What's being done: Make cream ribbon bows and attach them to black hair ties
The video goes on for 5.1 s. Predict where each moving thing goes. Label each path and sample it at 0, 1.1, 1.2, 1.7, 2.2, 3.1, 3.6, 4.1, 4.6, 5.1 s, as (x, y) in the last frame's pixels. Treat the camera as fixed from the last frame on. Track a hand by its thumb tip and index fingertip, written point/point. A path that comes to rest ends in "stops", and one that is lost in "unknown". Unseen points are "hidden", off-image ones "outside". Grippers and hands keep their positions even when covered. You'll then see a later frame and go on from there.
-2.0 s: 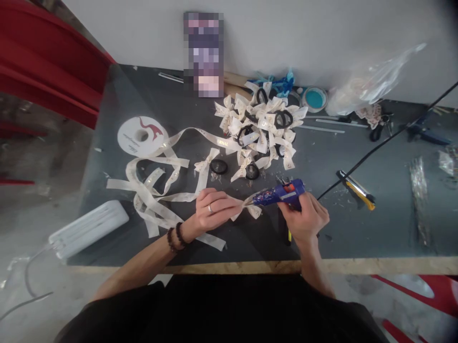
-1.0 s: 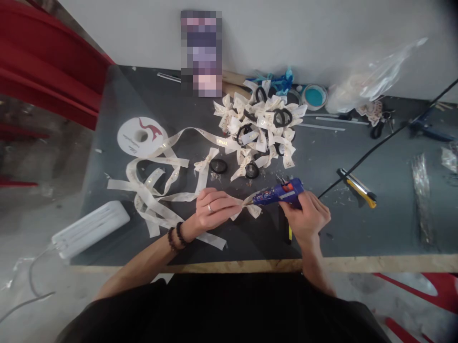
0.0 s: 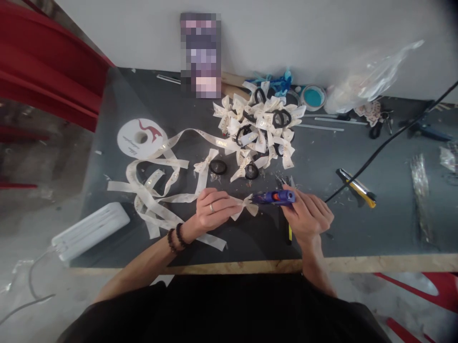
blue hot glue gun: (277, 197) (315, 163) stops
cream ribbon bow: (245, 205) (247, 199) (245, 202) (244, 198) (241, 194) (238, 190) (235, 186) stops
black hair tie: (251, 171) (251, 171) (251, 171) (244, 176) (242, 176) (240, 178) (239, 177) (236, 177) (237, 174) (238, 173)
left hand: (235, 205)/(242, 208) (232, 195)/(243, 201) (231, 194)/(243, 201) (229, 193)/(240, 198) (227, 192)/(237, 193) (234, 190)/(234, 189) (234, 189)/(231, 184) (234, 188)/(226, 179) stops
right hand: (286, 193)/(285, 189) (326, 176)/(318, 159) (289, 186)/(274, 181) (247, 185)/(247, 185) (247, 185)/(243, 186) (245, 183)/(237, 186) (239, 188)/(236, 188) (239, 188)/(235, 187) (240, 184)/(237, 181) (240, 185)/(236, 184)

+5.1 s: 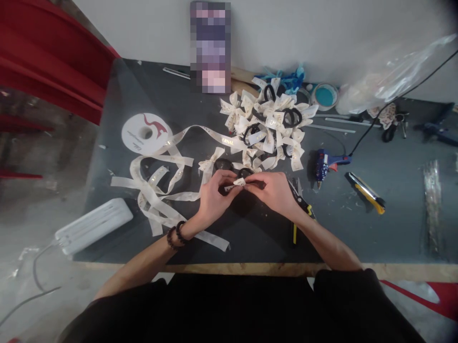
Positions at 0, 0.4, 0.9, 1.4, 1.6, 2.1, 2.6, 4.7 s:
cream ribbon bow: (240, 183) (240, 179) (240, 179) (239, 177) (239, 177) (246, 171) (254, 176) hidden
black hair tie: (245, 174) (246, 175) (245, 176) (246, 173) (245, 170) (252, 165) (259, 165) hidden
left hand: (240, 186)/(234, 177) (239, 185)/(234, 177) (236, 182)/(234, 180) (236, 181)/(233, 176) (233, 178)/(229, 170) (235, 198)/(238, 194) (217, 208)/(227, 201) unknown
right hand: (246, 185)/(242, 184) (245, 185)/(242, 186) (245, 183)/(243, 186) (244, 181)/(242, 178) (261, 164)/(244, 169) (251, 174)/(250, 169) (262, 174)/(256, 173) (256, 185)/(243, 184)

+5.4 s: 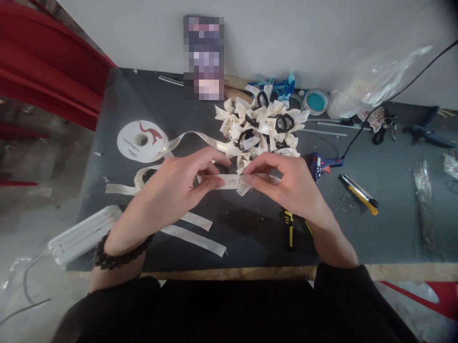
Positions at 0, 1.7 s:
cream printed ribbon strip: (228, 181) (219, 170)
left hand: (224, 177)/(229, 167) (202, 166)/(195, 158)
right hand: (246, 177)/(245, 177) (252, 187)/(248, 165)

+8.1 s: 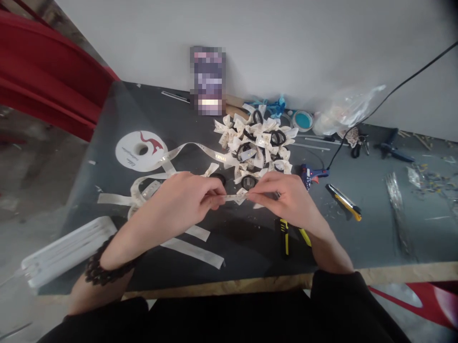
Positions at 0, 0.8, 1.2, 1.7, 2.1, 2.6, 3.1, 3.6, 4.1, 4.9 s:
cream printed ribbon strip: (233, 198) (234, 201) (230, 200) (230, 191) (228, 187) (226, 185) (223, 182) (224, 177) (215, 179) (255, 204)
left hand: (219, 197)/(221, 204) (209, 197)/(209, 210) (207, 198)/(197, 207) (190, 186)/(189, 195) (189, 185)/(181, 188) (180, 181)/(172, 184) (166, 174)/(161, 176) unknown
right hand: (247, 195)/(245, 199) (252, 198)/(249, 200) (255, 199)/(253, 202) (261, 189)/(263, 194) (264, 187)/(264, 190) (266, 188)/(269, 192) (270, 186)/(274, 191) (285, 176)/(286, 179) (277, 177)/(277, 181) (260, 201)/(260, 203)

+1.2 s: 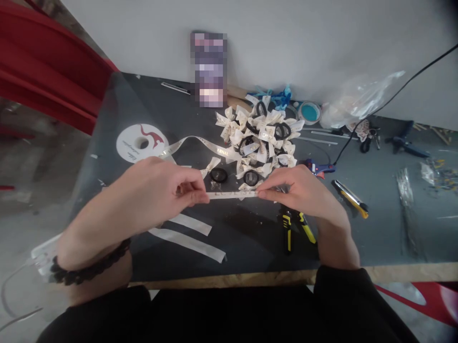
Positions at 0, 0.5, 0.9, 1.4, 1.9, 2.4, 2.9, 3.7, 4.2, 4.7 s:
cream printed ribbon strip: (231, 195) (231, 186) (230, 182) (227, 180) (224, 176) (226, 172) (216, 174) (257, 200) (262, 189) (270, 178)
left hand: (207, 193)/(197, 202) (191, 180)/(190, 190) (189, 179)/(181, 182) (180, 175)/(172, 179) (165, 168)/(161, 170) unknown
right hand: (257, 194)/(255, 197) (264, 184)/(265, 189) (267, 182)/(267, 186) (268, 183)/(272, 187) (274, 182)/(277, 186) (289, 171)/(290, 174) (281, 171)/(280, 176) (262, 197)/(262, 199) (281, 177)/(280, 181) (307, 160)/(305, 163)

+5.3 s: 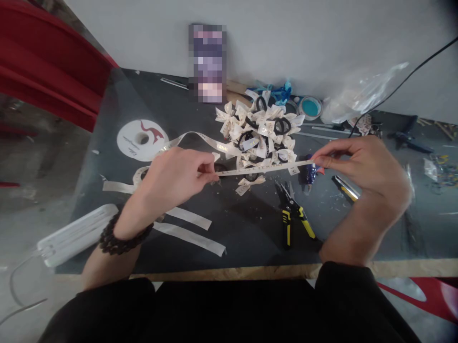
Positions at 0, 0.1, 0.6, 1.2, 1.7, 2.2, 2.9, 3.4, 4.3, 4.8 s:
cream printed ribbon strip: (263, 169) (262, 168) (256, 167) (253, 167) (229, 194) (221, 192) (223, 185) (241, 186) (232, 191) (235, 190)
left hand: (217, 173)/(206, 181) (211, 171)/(205, 178) (206, 169)/(201, 175) (187, 172)/(190, 178) (213, 192)/(219, 203) (197, 189)/(198, 199) (211, 187)/(216, 166) (220, 183)/(228, 193) (220, 188)/(225, 194) (214, 190)/(214, 198)
right hand: (313, 160)/(312, 161) (312, 159)/(312, 161) (307, 158)/(309, 161) (311, 158)/(308, 158) (232, 203)/(223, 171) (235, 192)/(232, 193) (245, 182)/(237, 181) (239, 191)/(235, 181) (242, 191)/(244, 194) (250, 187)/(255, 191)

